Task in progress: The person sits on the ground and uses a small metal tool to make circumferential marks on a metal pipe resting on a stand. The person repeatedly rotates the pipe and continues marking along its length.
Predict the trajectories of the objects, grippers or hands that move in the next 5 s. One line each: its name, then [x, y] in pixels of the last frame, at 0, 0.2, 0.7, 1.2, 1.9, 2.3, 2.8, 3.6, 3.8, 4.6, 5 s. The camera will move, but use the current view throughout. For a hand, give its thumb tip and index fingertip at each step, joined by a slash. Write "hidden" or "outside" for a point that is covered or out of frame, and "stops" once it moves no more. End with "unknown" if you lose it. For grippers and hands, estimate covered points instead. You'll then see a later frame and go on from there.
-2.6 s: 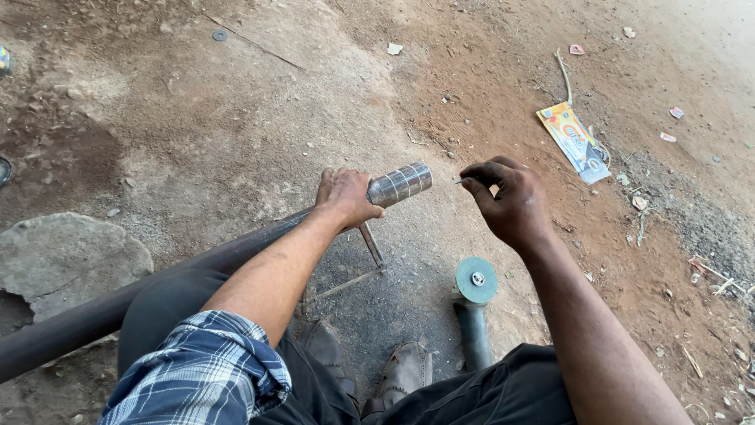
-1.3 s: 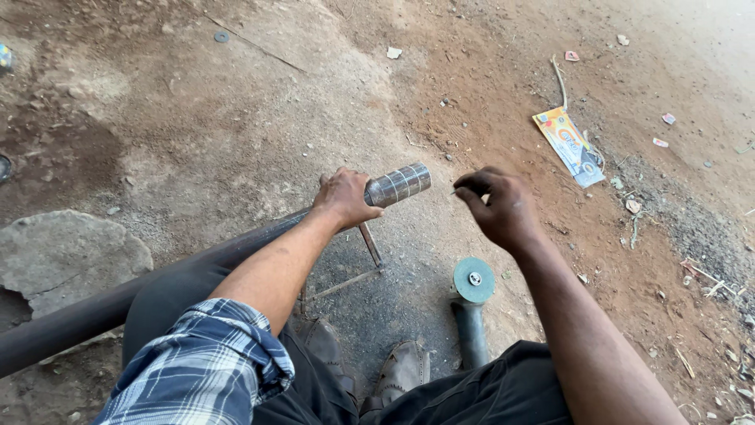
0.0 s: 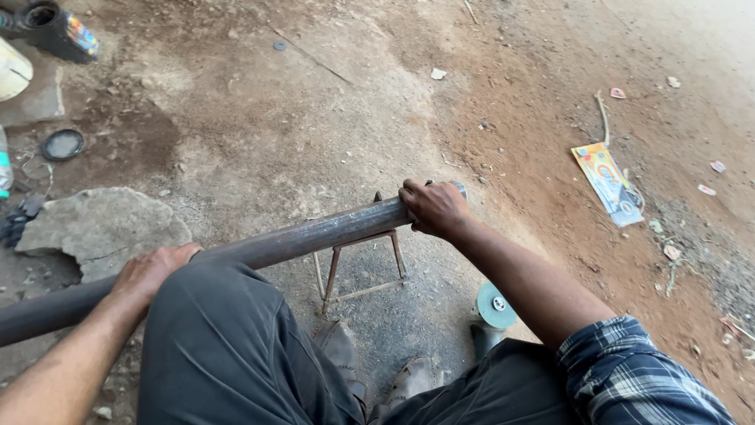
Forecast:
long metal pipe with white markings: [265, 249] [264, 251] [270, 257] [270, 259] [269, 259] [273, 260] [273, 259] [288, 262] [281, 262] [265, 251] [267, 252]
left hand: [209, 272]/[199, 267] [209, 271]/[202, 264] [203, 282]/[200, 263] [201, 280]/[199, 258] [198, 279]/[196, 266] [198, 277]/[193, 267] [219, 281]/[212, 265] [210, 287]/[212, 265] [211, 287]/[210, 265] [192, 287]/[188, 250] [177, 289]/[167, 276]
right hand: [415, 230]/[409, 192] [414, 220]/[406, 193] [422, 212]/[423, 210] [428, 220]/[428, 213] [426, 213]/[432, 212] [438, 233]/[437, 218] [432, 246]/[429, 216] [395, 260]/[398, 237] [391, 257]/[387, 224] [460, 267]/[458, 245] [466, 260]/[467, 241]

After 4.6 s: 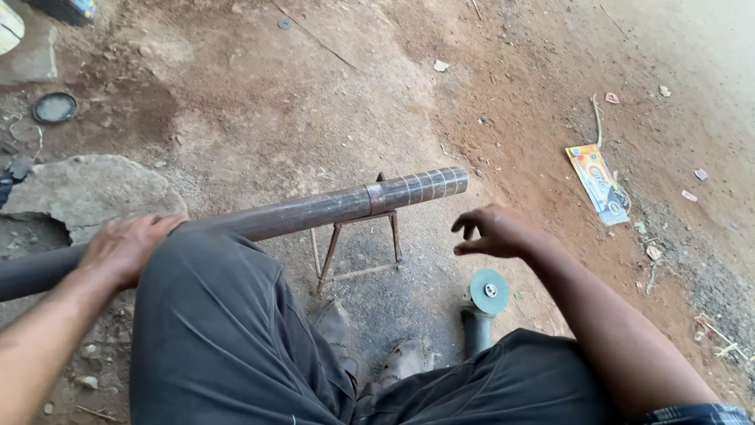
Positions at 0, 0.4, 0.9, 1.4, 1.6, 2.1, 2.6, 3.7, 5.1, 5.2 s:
long metal pipe with white markings: [260, 223] [262, 224] [276, 225] [286, 202] [291, 212] stops
left hand: [183, 252]/[180, 215] [167, 253]/[157, 240] [175, 243]/[170, 230] [218, 241]/[205, 213] [221, 236]/[208, 221] [235, 184]/[247, 172] [412, 203]/[403, 168] [423, 207]/[410, 183] stops
right hand: [455, 251]/[455, 231] [461, 246]/[462, 229] [467, 276]/[466, 266] [461, 276]/[459, 264] [461, 269]/[459, 254] [461, 242]/[462, 226] [487, 224]/[481, 223] [489, 220]/[476, 222] [476, 201]/[469, 190] [476, 200]/[467, 190]

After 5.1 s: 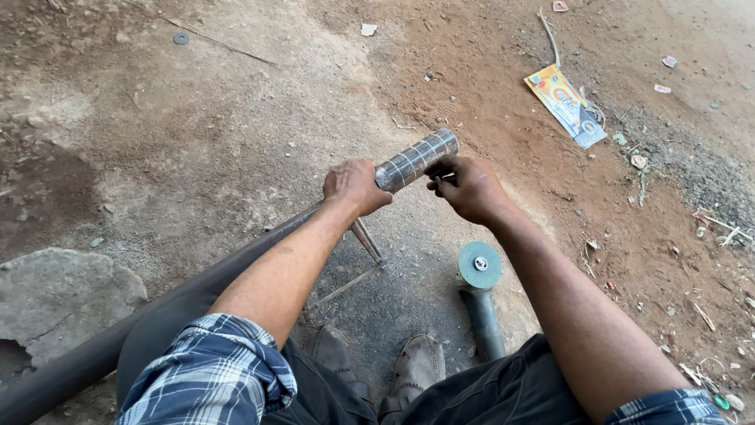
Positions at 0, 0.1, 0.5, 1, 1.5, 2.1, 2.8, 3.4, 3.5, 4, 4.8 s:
long metal pipe with white markings: [254, 254] [254, 253] [254, 255] [287, 248] [277, 240] [288, 238] [291, 230] [289, 227] stops
left hand: [385, 201]/[368, 186] [385, 200]/[367, 186] [380, 202]/[365, 188] [398, 200]/[380, 184] [397, 203]/[373, 183] [411, 196]/[388, 179] [411, 196]/[387, 173] [407, 193]/[386, 170] [407, 190]/[388, 174] stops
right hand: [440, 184]/[429, 173] [440, 183]/[427, 174] [438, 185]/[428, 177] [447, 190]/[431, 181] [459, 177]/[480, 136] [451, 181]/[466, 144] [451, 182]/[470, 142] stops

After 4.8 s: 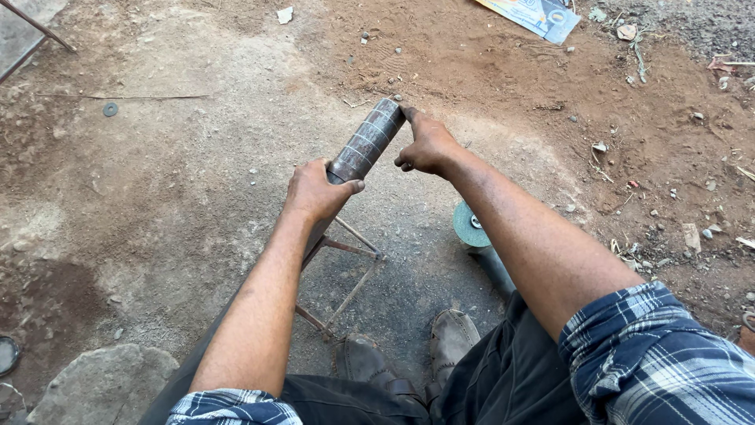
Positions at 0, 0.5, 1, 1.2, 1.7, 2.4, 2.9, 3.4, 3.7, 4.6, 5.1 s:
right hand: [398, 161]/[408, 109] [399, 161]/[408, 109] [400, 161]/[406, 109] [400, 162]/[406, 107] [402, 162]/[406, 106] [400, 163]/[406, 107] [418, 148]/[427, 96] [397, 159]/[402, 104] [397, 160]/[402, 104] [412, 146]/[415, 101] [422, 118]/[416, 94]

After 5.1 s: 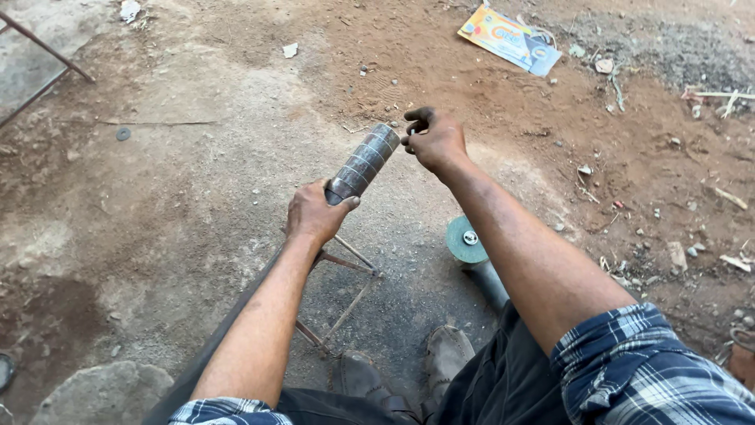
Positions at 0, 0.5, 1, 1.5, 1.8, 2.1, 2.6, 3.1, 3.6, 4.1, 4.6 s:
long metal pipe with white markings: [260, 281] [260, 317] [249, 322] [253, 320] [258, 316] [256, 317] [265, 327] stops
small thin white marking tool: [412, 133] [393, 134] [384, 162] [387, 159] [384, 162] [381, 174] [343, 200] hidden hidden hidden hidden
left hand: [356, 203]/[337, 200] [335, 206]/[292, 166] [193, 397]/[194, 365] [211, 386]/[210, 374] [220, 394]/[219, 381] [214, 388]/[208, 371] [213, 398]/[196, 381] [214, 395]/[197, 382] [215, 392]/[212, 385] [219, 386]/[211, 385] [219, 398]/[212, 401]
right hand: [413, 139]/[408, 117] [389, 138]/[386, 124] [380, 165]/[386, 160] [388, 160]/[387, 152] [388, 164]/[387, 155] [384, 177]/[381, 171] [347, 195]/[342, 193] [342, 191]/[344, 192] [343, 185]/[344, 188] [345, 183]/[344, 184] [349, 187]/[345, 188]

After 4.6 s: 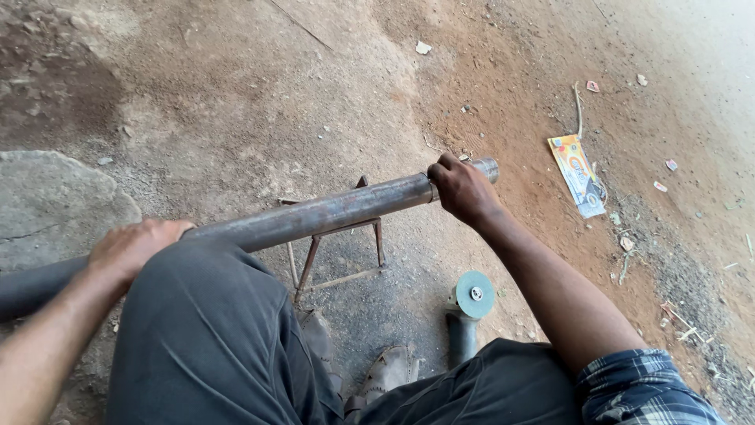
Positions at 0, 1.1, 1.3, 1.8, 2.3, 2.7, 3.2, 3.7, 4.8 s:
left hand: [199, 250]/[184, 248] [198, 243]/[186, 237] [202, 248]/[187, 241] [207, 261]/[204, 249] [207, 260]/[205, 248] [209, 262]/[205, 249] [208, 251]/[194, 252] [204, 251]/[189, 251] [206, 247]/[197, 244]

